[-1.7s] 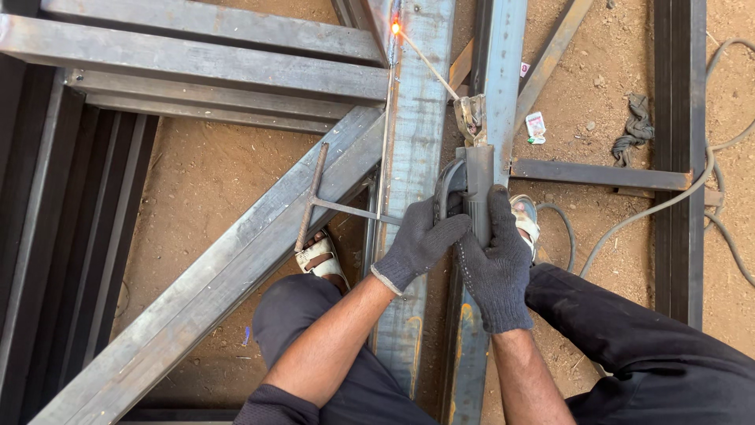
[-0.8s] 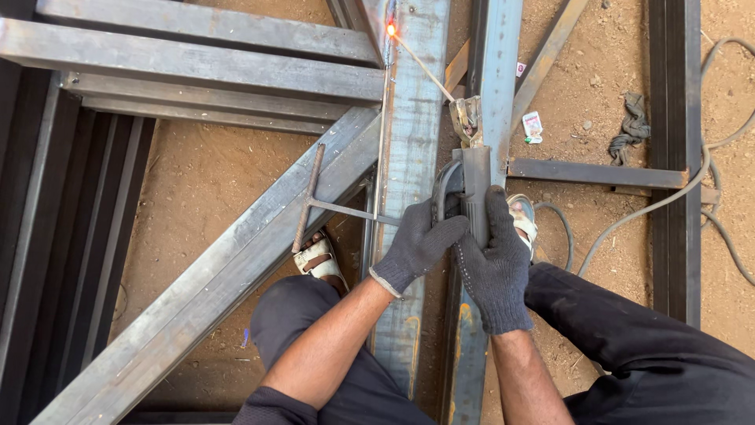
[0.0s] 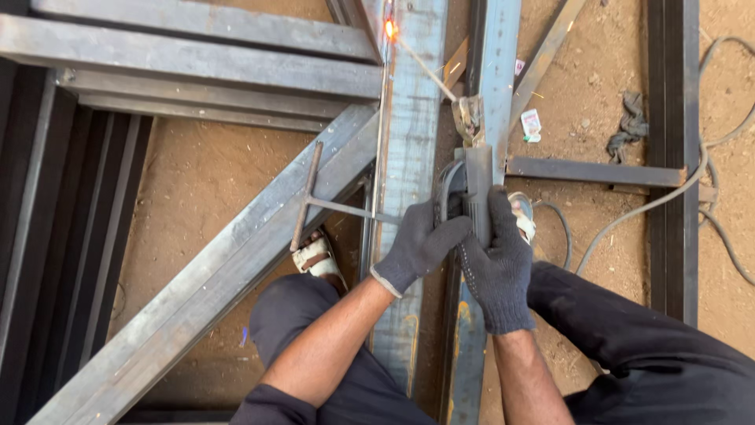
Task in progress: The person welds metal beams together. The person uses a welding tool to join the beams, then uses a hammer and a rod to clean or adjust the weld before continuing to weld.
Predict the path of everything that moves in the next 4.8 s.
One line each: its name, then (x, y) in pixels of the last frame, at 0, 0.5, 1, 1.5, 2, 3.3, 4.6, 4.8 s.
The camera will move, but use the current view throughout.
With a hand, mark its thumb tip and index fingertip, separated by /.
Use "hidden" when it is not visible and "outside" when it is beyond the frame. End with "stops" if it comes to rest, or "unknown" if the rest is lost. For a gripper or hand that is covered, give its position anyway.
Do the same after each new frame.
left hand: (465, 221)/(460, 218) (466, 218)/(464, 210) (466, 219)/(462, 213) (462, 218)/(459, 211) (463, 217)/(461, 209) (464, 216)/(464, 204) (463, 217)/(462, 209) (460, 219)/(462, 200)

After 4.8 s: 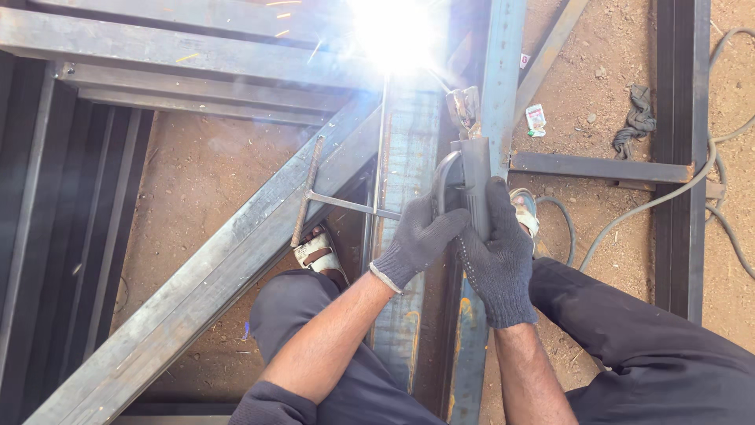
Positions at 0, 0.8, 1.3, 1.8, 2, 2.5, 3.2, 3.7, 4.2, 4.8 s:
welding electrode holder with rod: (474, 159) (479, 159) (486, 146) stops
left hand: (463, 215)/(465, 196) (468, 213)/(468, 204) (463, 218)/(478, 209) (466, 212)/(481, 193) (464, 212)/(476, 181) (460, 212)/(480, 207) (462, 213)/(475, 195) (463, 214)/(475, 188) (464, 216)/(477, 215) (464, 216)/(475, 184)
right hand: (464, 223)/(496, 185) (468, 225)/(501, 186) (475, 215)/(510, 174) (475, 211)/(510, 170) (472, 209)/(511, 165) (475, 214)/(497, 172) (474, 211)/(510, 173) stops

